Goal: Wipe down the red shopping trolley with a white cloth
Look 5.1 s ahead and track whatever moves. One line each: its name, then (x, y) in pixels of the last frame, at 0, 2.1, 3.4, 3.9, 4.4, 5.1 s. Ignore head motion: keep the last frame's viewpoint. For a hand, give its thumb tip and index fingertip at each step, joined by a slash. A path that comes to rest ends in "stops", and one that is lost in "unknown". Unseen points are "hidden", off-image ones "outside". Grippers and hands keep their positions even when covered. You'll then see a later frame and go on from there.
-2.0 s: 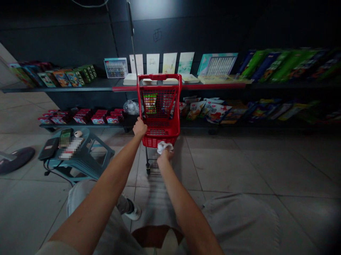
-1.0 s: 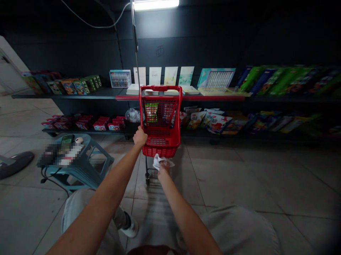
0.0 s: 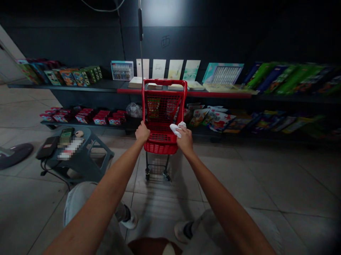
red shopping trolley: (163, 126) (164, 126) (165, 130) (161, 133) (165, 135) (164, 134)
white cloth: (177, 129) hidden (183, 118) (181, 124) (180, 133) (150, 95)
left hand: (145, 129)/(144, 124) (147, 127)/(146, 124) (146, 134)/(144, 129) (143, 118)/(140, 116) unknown

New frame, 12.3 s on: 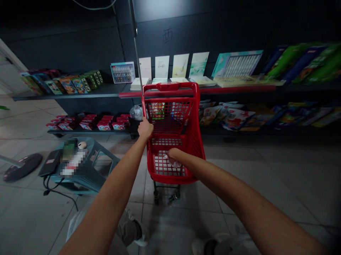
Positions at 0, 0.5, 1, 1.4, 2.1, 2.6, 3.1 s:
white cloth: hidden (157, 167) (165, 171) (171, 170) (193, 164) (189, 117) (187, 168)

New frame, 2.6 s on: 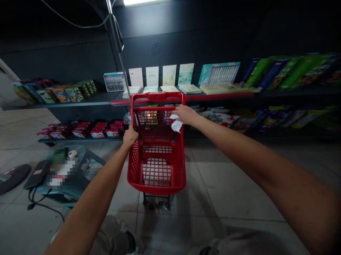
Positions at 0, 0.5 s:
white cloth: (176, 123) (175, 173)
right hand: (177, 119)/(174, 116) (176, 174)/(176, 172)

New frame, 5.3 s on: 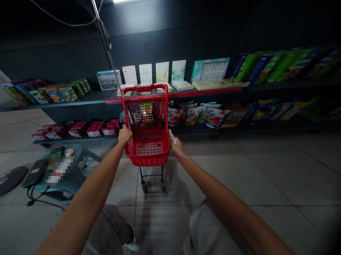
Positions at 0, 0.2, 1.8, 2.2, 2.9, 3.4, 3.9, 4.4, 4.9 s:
red shopping trolley: (148, 132) (148, 129) (152, 131) (152, 131) (153, 136) (152, 134) (151, 134) (158, 133) (164, 131)
white cloth: (172, 137) (171, 160) (175, 159) (185, 145) (160, 147) (151, 134) (153, 130) (177, 118) (193, 114)
left hand: (133, 131)/(127, 127) (131, 132)/(127, 127) (139, 133)/(132, 129) (137, 134)/(132, 130) (133, 133)/(131, 129) (144, 139)/(140, 141) (142, 153)/(136, 156) (141, 146)/(136, 148) (143, 143)/(138, 146)
right hand: (169, 136)/(171, 135) (166, 153)/(171, 155) (172, 156)/(176, 156) (182, 149)/(185, 143) (163, 147)/(158, 145) (155, 134)/(156, 134) (156, 132)/(157, 129) (180, 119)/(180, 115) (197, 114)/(196, 112)

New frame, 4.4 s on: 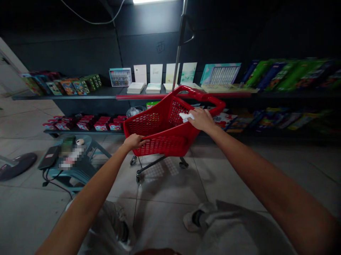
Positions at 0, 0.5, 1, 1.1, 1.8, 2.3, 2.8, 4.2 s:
white cloth: (186, 117) (202, 114) (197, 114) (197, 114) (194, 112) (188, 115) (177, 118) (172, 120)
left hand: (149, 140)/(144, 143) (151, 138)/(145, 141) (148, 135)/(144, 135) (148, 134)/(144, 134) (144, 130)/(141, 130) (142, 128)/(138, 125) (141, 131)/(138, 126) (64, 157)/(66, 152)
right hand: (189, 118)/(189, 115) (206, 115)/(205, 113) (203, 115)/(202, 112) (202, 115)/(201, 112) (201, 114)/(198, 110) (192, 115)/(191, 112) (179, 120)/(177, 118) (175, 119)/(176, 118)

